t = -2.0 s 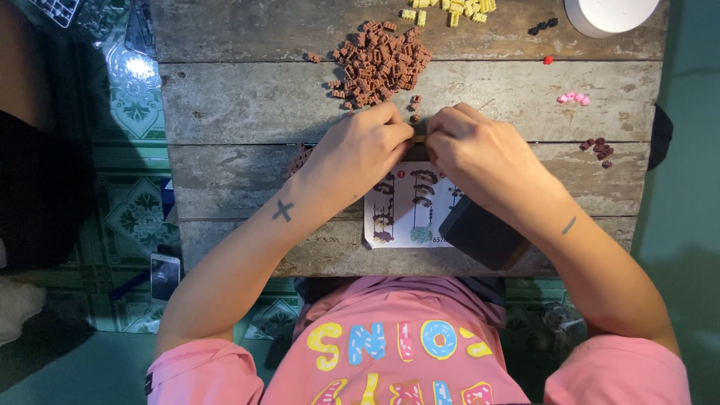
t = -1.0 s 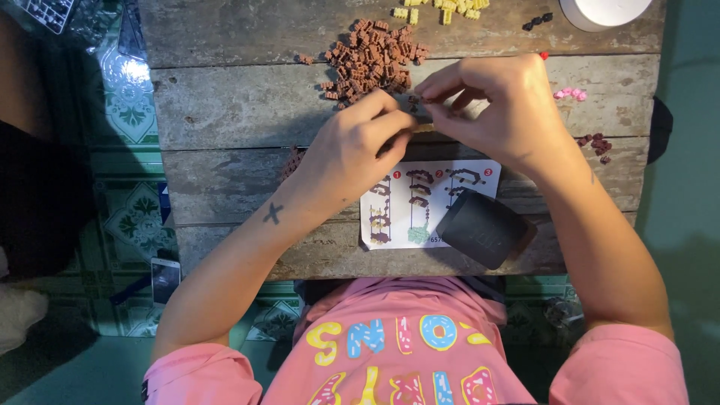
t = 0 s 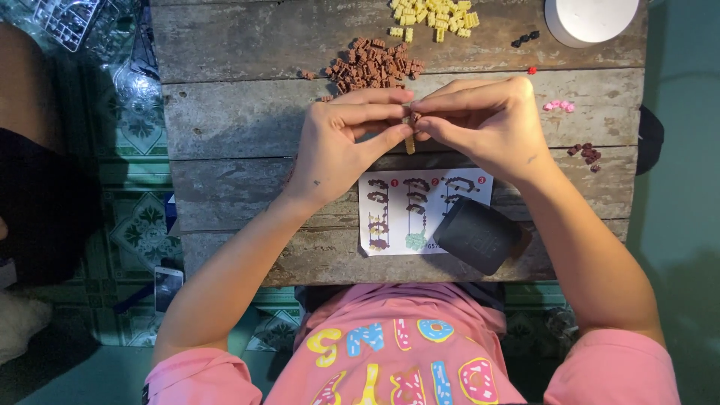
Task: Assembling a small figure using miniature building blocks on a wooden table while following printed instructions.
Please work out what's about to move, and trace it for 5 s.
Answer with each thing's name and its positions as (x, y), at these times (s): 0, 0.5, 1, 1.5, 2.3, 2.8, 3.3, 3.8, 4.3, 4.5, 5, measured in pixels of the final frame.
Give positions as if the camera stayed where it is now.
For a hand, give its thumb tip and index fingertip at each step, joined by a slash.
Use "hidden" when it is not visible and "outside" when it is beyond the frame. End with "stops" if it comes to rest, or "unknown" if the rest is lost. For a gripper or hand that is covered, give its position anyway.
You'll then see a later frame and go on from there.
yellow and brown block layer: (409, 133) (409, 134) (409, 135) (402, 135) (399, 134) (399, 120) (399, 119) (379, 163) (405, 217) (405, 214) (393, 214)
small brown brick: hidden hidden hidden hidden hidden hidden hidden hidden (412, 180) (422, 189) (390, 210)
left hand: (404, 132)/(409, 109) (406, 136)/(411, 113) (406, 138)/(411, 118) (401, 137)/(409, 119) (404, 133)/(406, 113) (396, 130)/(399, 110) (392, 129)/(396, 110) (369, 160)/(377, 146) (386, 214)/(388, 210) (389, 214)/(391, 210) (383, 215)/(384, 212)
right hand: (424, 130)/(416, 108) (425, 128)/(418, 108) (423, 130)/(418, 111) (418, 130)/(414, 114) (416, 127)/(414, 110) (412, 123)/(403, 110) (406, 121)/(405, 103) (382, 123)/(391, 117) (423, 182)/(423, 179) (430, 192)/(428, 188) (407, 213)/(402, 211)

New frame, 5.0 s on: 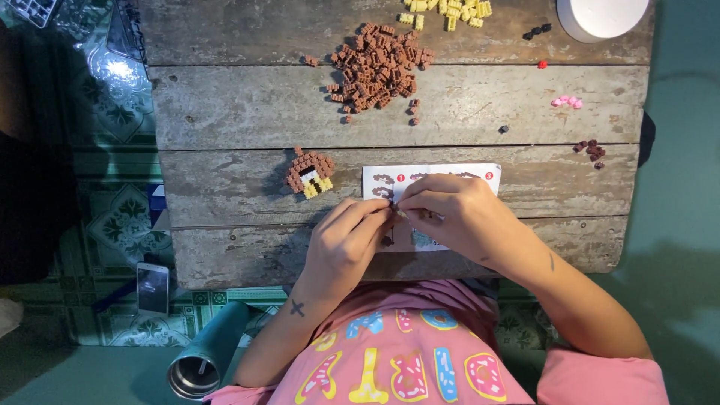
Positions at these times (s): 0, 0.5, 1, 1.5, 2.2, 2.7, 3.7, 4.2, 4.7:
right hand: (412, 210)/(407, 208) (408, 210)/(403, 208) (408, 215)/(405, 215) (408, 207)/(406, 204) (405, 209)/(403, 205) (406, 210)/(404, 206) (406, 212)/(402, 210) (389, 135)/(393, 129) (367, 99)/(367, 93)

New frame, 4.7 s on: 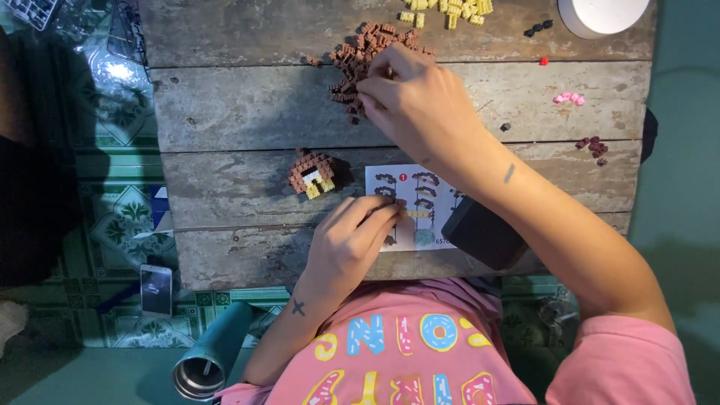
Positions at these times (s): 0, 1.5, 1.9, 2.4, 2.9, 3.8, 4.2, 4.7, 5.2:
small brown brick: (417, 119) (417, 119) (417, 119) (417, 115) (415, 146) (411, 198) (409, 198) (407, 199) hidden
left hand: (391, 223)/(397, 205) (391, 208)/(398, 205) (392, 209)/(400, 203) (398, 211)/(405, 203) (401, 211)/(405, 197) (395, 209)/(406, 196) (394, 209)/(407, 196) (399, 209)/(406, 197) (389, 226)/(409, 196)
right hand: (370, 96)/(369, 89) (417, 199)/(413, 198) (416, 200)/(413, 200) (431, 133)/(422, 131) (428, 173)/(424, 174) (420, 200)/(420, 199) (420, 200)/(420, 198) (419, 203)/(413, 205) (376, 119)/(374, 113)

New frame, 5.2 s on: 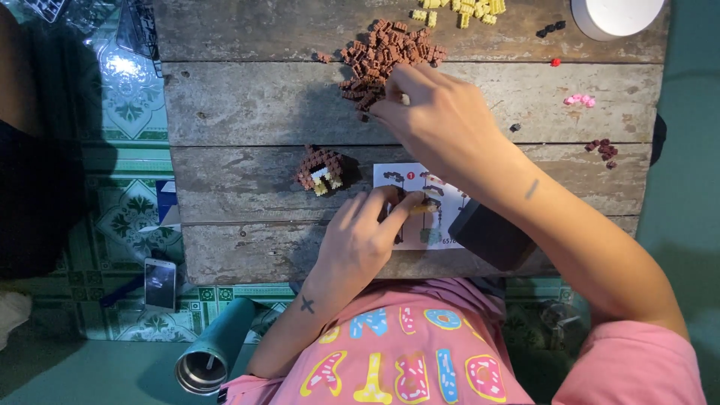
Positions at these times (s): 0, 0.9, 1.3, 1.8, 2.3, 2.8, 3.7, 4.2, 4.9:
small brown brick: hidden (445, 176) (425, 192) (421, 193) (425, 192) (420, 191) hidden hidden hidden
left hand: (398, 221)/(418, 191) (398, 215)/(412, 189) (405, 206)/(417, 189) (404, 205)/(418, 187) (407, 208)/(416, 192) (400, 214)/(407, 190) (406, 207)/(408, 189) stops
right hand: (387, 113)/(385, 108) (462, 190)/(451, 175) (437, 197)/(436, 196) (434, 196)/(432, 195) (434, 138)/(428, 136) (432, 92)/(415, 78) (443, 197)/(441, 194) (440, 196)/(435, 194) (440, 193)/(433, 188)

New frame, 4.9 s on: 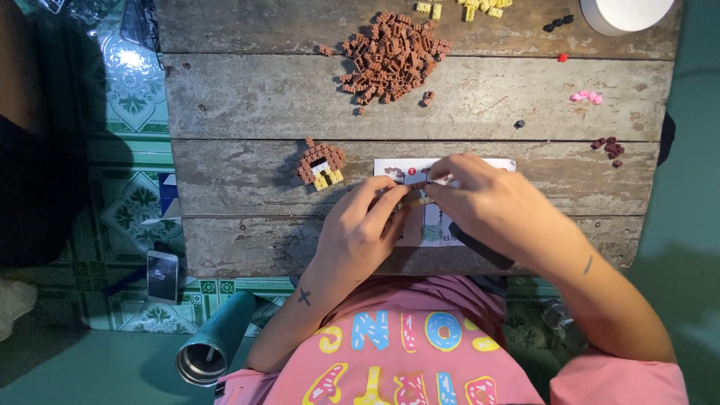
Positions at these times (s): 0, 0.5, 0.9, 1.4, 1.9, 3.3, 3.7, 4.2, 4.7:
yellow and brown block layer: (415, 197) (415, 193) (428, 175) (426, 100) (424, 104) (426, 106) (425, 109) stops
small brown brick: hidden hidden (434, 125) (456, 99) (447, 104) (446, 103) hidden hidden hidden
left hand: (407, 204)/(410, 188) (409, 210)/(413, 170) (413, 187)/(419, 159) (419, 115)/(431, 96) (416, 117)/(437, 88) (423, 117)/(442, 83) (428, 127)/(448, 86) (430, 129)/(446, 91) (429, 122)/(452, 91)
right hand: (442, 190)/(435, 186) (435, 72)/(424, 60) (447, 129)/(445, 120) (462, 99)/(464, 92) (451, 106)/(453, 102) (450, 112)/(449, 91) (445, 114)/(443, 99) (446, 115)/(442, 103) (449, 118)/(447, 106)

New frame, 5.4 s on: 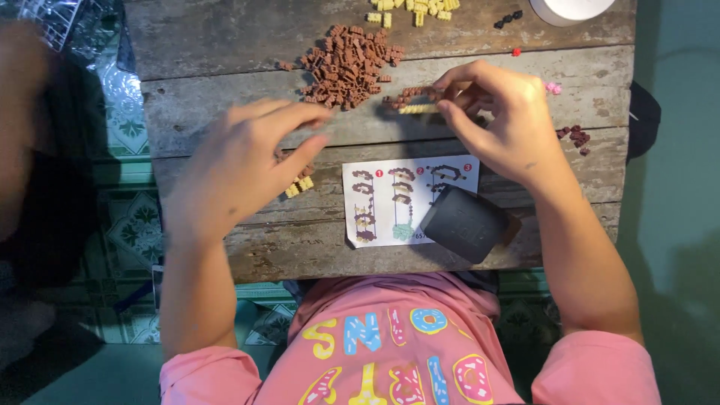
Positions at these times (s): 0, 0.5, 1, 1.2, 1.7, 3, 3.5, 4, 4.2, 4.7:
yellow and brown block layer: (414, 101) (425, 108) (422, 109) (420, 110) (391, 159) (388, 163) (386, 163) (388, 149) stops
partly built brown block figure: (296, 178) (292, 176) (373, 171) (385, 170) (376, 173) (384, 175) (383, 167) (389, 137) (386, 133) (383, 134)
left hand: (321, 145)/(327, 108) (289, 196)/(294, 152) (355, 180)/(386, 157) (369, 180)/(397, 147) (359, 164)/(362, 146) (372, 172)/(373, 158) (379, 178)/(383, 150) (385, 160)/(382, 132) (387, 161)/(382, 111) (390, 156)/(389, 108)
right hand: (441, 108)/(439, 89) (443, 116)/(440, 93) (434, 124)/(424, 117) (435, 125)/(429, 116) (409, 174)/(407, 160) (414, 174)/(404, 153) (409, 173)/(403, 149) (403, 163)/(400, 116) (398, 157)/(394, 110) (399, 151)/(392, 108)

